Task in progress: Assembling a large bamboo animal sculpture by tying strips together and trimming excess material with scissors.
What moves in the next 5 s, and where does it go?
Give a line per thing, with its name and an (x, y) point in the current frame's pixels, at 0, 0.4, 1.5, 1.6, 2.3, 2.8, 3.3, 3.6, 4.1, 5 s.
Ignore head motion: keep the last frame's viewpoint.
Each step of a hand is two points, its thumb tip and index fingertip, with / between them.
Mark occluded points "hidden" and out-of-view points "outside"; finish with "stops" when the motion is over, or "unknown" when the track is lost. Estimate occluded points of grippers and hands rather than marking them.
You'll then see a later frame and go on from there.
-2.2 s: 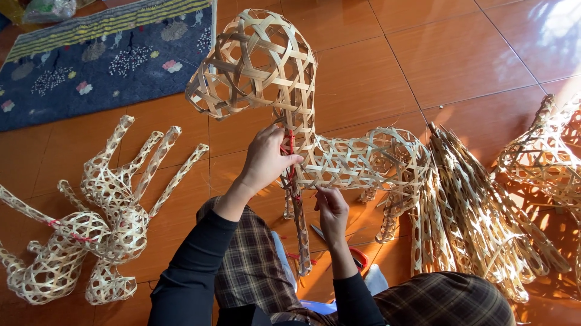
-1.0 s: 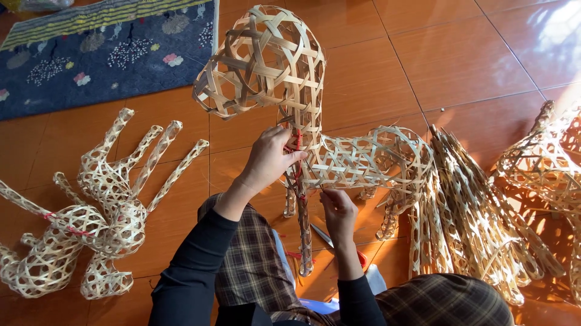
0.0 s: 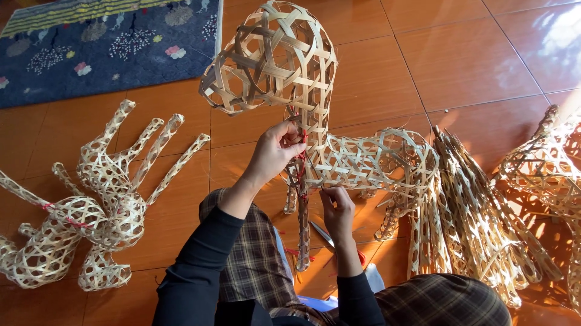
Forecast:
large woven bamboo horse: (317, 132) (317, 134) (323, 123) (324, 124) (324, 128) (323, 124) (323, 124) (323, 125) (325, 123) (324, 120)
left hand: (307, 148)/(300, 142) (306, 145)/(299, 144) (318, 139)/(317, 137) (318, 141)/(317, 138) (318, 147)/(315, 149) (311, 145)/(316, 142) (312, 145)/(316, 141) (312, 145)/(315, 143) (315, 144)/(317, 144) (320, 142)/(314, 142)
right hand: (322, 189)/(322, 193) (324, 189)/(323, 193) (327, 186)/(333, 171) (328, 184)/(331, 172) (332, 177)/(331, 176) (334, 176)/(334, 173) (332, 175)/(332, 174) (332, 175)/(332, 177) (333, 175)/(332, 178) (330, 177)/(328, 179)

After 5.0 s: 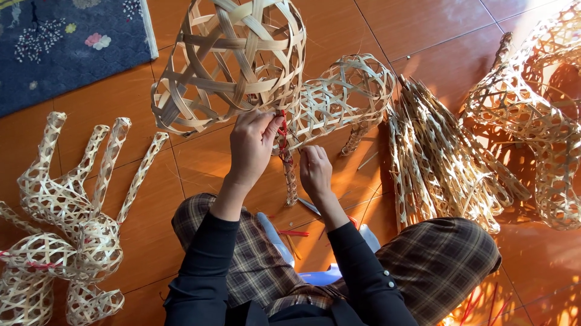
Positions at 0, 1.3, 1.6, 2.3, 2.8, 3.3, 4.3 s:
large woven bamboo horse: (283, 92) (291, 107) (293, 105) (300, 105) (301, 106) (298, 107) (278, 118)
left hand: (283, 118)/(277, 119) (291, 157)/(265, 159) (289, 157)/(266, 157) (282, 164)/(281, 156) (285, 161)/(285, 159) (281, 156)/(281, 154) (238, 173)/(247, 187)
right hand: (303, 151)/(301, 154) (273, 190)/(276, 171) (277, 195)/(278, 177) (296, 166)/(298, 158) (293, 160)/(289, 163) (326, 172)/(321, 167) (380, 220)/(385, 204)

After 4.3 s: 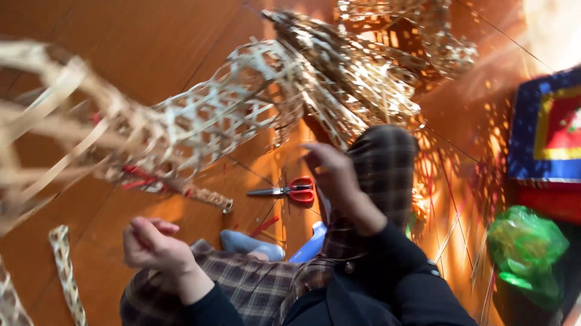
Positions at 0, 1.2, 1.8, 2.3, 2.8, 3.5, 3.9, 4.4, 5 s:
bundle of orange tying strips: (419, 204) (435, 125) (249, 167) (259, 166) (270, 172) (275, 171) (255, 171) (265, 172) (273, 169)
left hand: (133, 219)/(157, 224) (305, 195)/(313, 181) (261, 181)/(245, 161) (263, 184)/(264, 174) (269, 186)/(271, 189) (270, 187)/(267, 189) (248, 176)/(239, 168) (261, 177)/(262, 170) (255, 188)/(261, 188)
right hand: (305, 165)/(300, 149) (419, 123)/(429, 120) (282, 159)/(283, 154) (272, 169)/(267, 167) (283, 154)/(280, 152) (323, 125)/(322, 122) (294, 148)/(289, 147) (275, 173)/(271, 161) (375, 94)/(378, 87)

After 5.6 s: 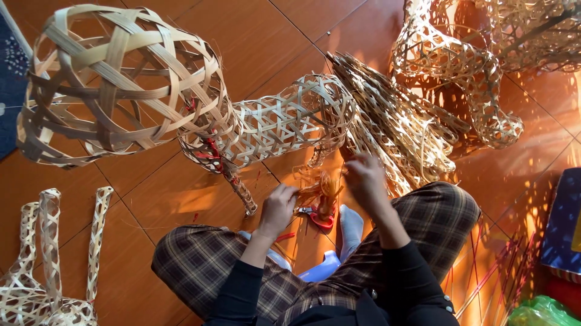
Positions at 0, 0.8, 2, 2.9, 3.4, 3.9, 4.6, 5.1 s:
bundle of orange tying strips: (320, 190) (322, 200) (279, 229) stops
single orange tying strip: hidden hidden (400, 192) (266, 182) (237, 163) (226, 165) (228, 169) (236, 164)
left hand: (296, 197)/(300, 192) (300, 207)/(300, 193) (304, 245)/(305, 227) (245, 184)/(248, 182) (218, 172)/(215, 169) (220, 170)/(212, 162) (225, 169)/(217, 159) (231, 164)/(235, 162)
right hand: (345, 173)/(344, 165) (342, 180)/(338, 176) outside (286, 183)/(284, 181) (262, 150)/(254, 153) (249, 156)/(245, 156) (235, 163)/(246, 173) (245, 166)/(246, 155)

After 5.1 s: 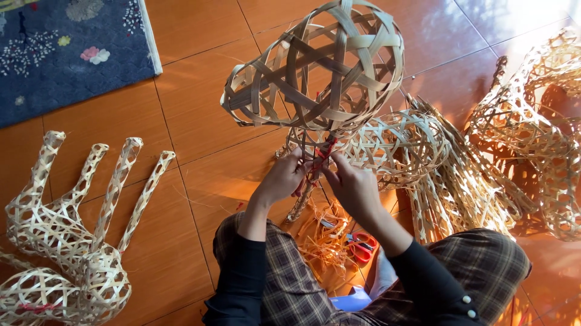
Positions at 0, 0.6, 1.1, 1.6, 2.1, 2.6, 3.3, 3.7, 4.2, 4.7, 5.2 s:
large woven bamboo horse: (338, 122) (338, 128) (336, 127) (340, 127) (341, 124) (342, 125) (354, 119) (342, 114) (331, 114) (330, 119) (327, 113)
single orange tying strip: (315, 165) (314, 171) (317, 174) (323, 176) (329, 181) (328, 178) (314, 171) (309, 164) (321, 165) (313, 166) (316, 160)
left hand: (309, 163)/(312, 163) (310, 172)/(315, 173) (310, 177)/(317, 176) (317, 188)/(316, 189) (330, 179)/(331, 176) (324, 179)/(324, 181) (318, 179)/(318, 174) (293, 176)/(296, 170) (316, 173)/(315, 177) (316, 169)/(315, 173) (315, 169)/(317, 171)
right hand: (325, 168)/(329, 159) (314, 178)/(315, 175) (317, 181)/(318, 181) (336, 171)/(336, 170) (326, 195)/(326, 196) (337, 176)/(333, 178) (327, 170)/(317, 168) (327, 159)/(326, 164) (330, 161)/(331, 168) (321, 166)/(324, 168) (324, 165)/(324, 165)

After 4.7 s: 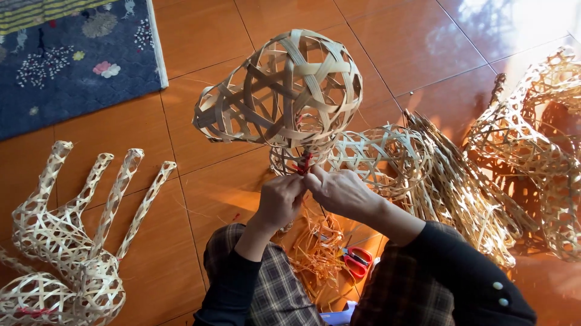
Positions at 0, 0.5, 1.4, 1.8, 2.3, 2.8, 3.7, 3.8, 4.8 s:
large woven bamboo horse: (313, 138) (308, 129) (307, 137) (310, 138) (307, 143) (305, 141) (309, 136) (308, 136) (290, 128)
single orange tying strip: (305, 179) (308, 174) (312, 193) (330, 190) (320, 194) (320, 190) (323, 176) (319, 174) (277, 180)
left hand: (308, 183)/(307, 187) (306, 183)/(308, 185) (310, 189)/(312, 190) (308, 192)/(309, 192) (301, 186)/(302, 178) (296, 183)/(299, 178) (300, 185)/(298, 188) (302, 188)/(301, 192) (289, 178)/(284, 184)
right hand: (314, 180)/(316, 181) (317, 179)/(317, 178) (307, 207)/(310, 209) (320, 188)/(308, 179) (313, 195)/(306, 191) (305, 189)/(295, 184) (315, 172)/(311, 176) (314, 171)/(309, 173) (332, 263)/(336, 258)

